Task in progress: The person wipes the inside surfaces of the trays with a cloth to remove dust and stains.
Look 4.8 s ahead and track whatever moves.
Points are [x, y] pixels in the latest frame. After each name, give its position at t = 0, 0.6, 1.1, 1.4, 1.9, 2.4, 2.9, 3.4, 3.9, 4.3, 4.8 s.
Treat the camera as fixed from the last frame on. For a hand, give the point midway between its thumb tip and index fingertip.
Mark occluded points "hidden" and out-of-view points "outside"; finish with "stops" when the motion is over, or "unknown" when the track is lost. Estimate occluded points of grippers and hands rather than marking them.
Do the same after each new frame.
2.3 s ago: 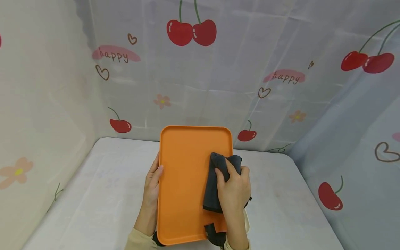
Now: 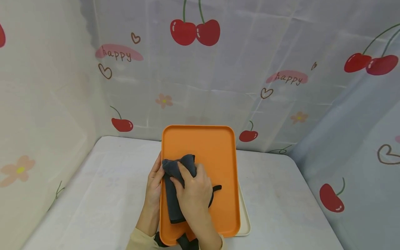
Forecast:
dark gray cloth: [182, 188] [202, 188] [215, 186] [224, 187] [223, 187] [221, 189] [214, 191] [197, 194] [180, 196] stops
right hand: [176, 170] [196, 168] [213, 166] [223, 167] [222, 168] [220, 170] [212, 171] [192, 173] [174, 176] stops

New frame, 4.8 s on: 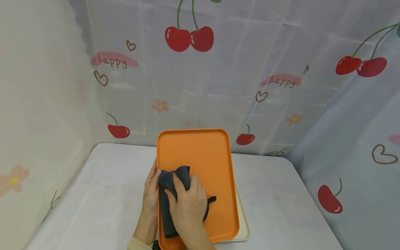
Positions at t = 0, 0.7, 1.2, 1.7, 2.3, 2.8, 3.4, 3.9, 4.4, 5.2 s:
dark gray cloth: [178, 201] [182, 201] [186, 202] [195, 199] [211, 197] [221, 196] [219, 196] [210, 200] [196, 203] [178, 210]
right hand: [171, 181] [174, 181] [178, 182] [189, 179] [207, 177] [220, 176] [218, 177] [207, 180] [190, 183] [171, 191]

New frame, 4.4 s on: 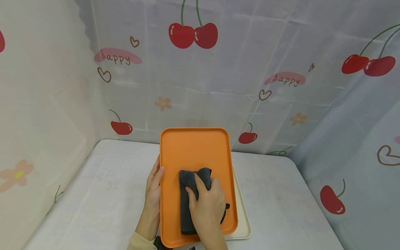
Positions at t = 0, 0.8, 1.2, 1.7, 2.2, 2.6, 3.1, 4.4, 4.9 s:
dark gray cloth: [198, 201] [180, 207] [182, 207] [187, 206] [203, 204] [218, 203] [225, 203] [207, 210] [188, 214]
right hand: [192, 181] [172, 188] [173, 189] [178, 188] [196, 184] [214, 183] [223, 183] [203, 189] [181, 194]

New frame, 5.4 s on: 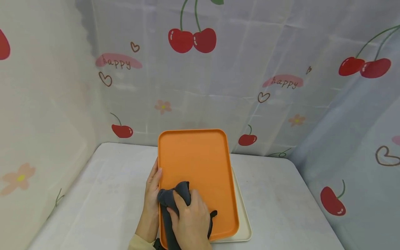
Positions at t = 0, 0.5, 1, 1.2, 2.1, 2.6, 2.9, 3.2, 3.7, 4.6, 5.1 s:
dark gray cloth: [179, 217] [184, 217] [205, 213] [215, 210] [223, 209] [221, 211] [212, 215] [203, 218] [186, 222] [183, 223] [191, 221]
right hand: [172, 201] [177, 200] [199, 193] [210, 190] [222, 188] [219, 191] [209, 194] [199, 197] [179, 204] [175, 208] [184, 207]

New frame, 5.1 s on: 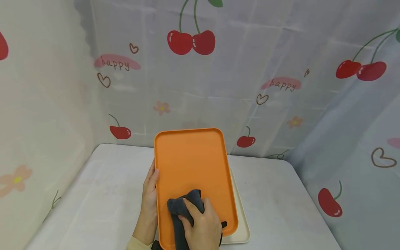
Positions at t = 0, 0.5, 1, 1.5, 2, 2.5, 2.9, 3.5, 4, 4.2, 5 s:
orange plastic tray: [194, 187] [191, 186] [190, 185] [190, 185] [190, 184] [191, 184] [191, 184] [190, 183] [188, 182] stops
dark gray cloth: [190, 223] [212, 220] [224, 219] [221, 220] [208, 225] [189, 229] [179, 231] [192, 228] [215, 224] [223, 222] [220, 224]
right hand: [183, 208] [208, 200] [221, 199] [218, 200] [204, 204] [183, 211] [170, 216] [184, 213] [210, 204] [219, 203] [219, 204]

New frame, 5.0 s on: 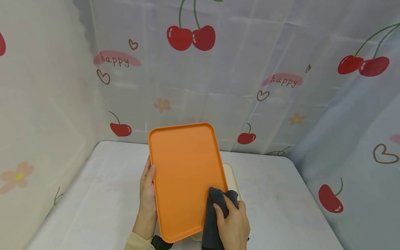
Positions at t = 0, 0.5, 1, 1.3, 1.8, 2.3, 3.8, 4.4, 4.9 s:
orange plastic tray: [187, 180] [186, 179] [189, 180] [190, 180] [191, 182] [191, 181] [164, 181] [146, 188] [152, 193]
dark gray cloth: [221, 220] [209, 225] [193, 228] [179, 229] [176, 230] [181, 229] [280, 218] [288, 216] [286, 217]
left hand: [153, 158] [152, 158] [155, 158] [155, 158] [157, 158] [156, 158] [131, 156] [119, 162] [131, 166]
right hand: [220, 200] [205, 206] [188, 212] [174, 215] [171, 223] [174, 222] [280, 200] [289, 199] [285, 200]

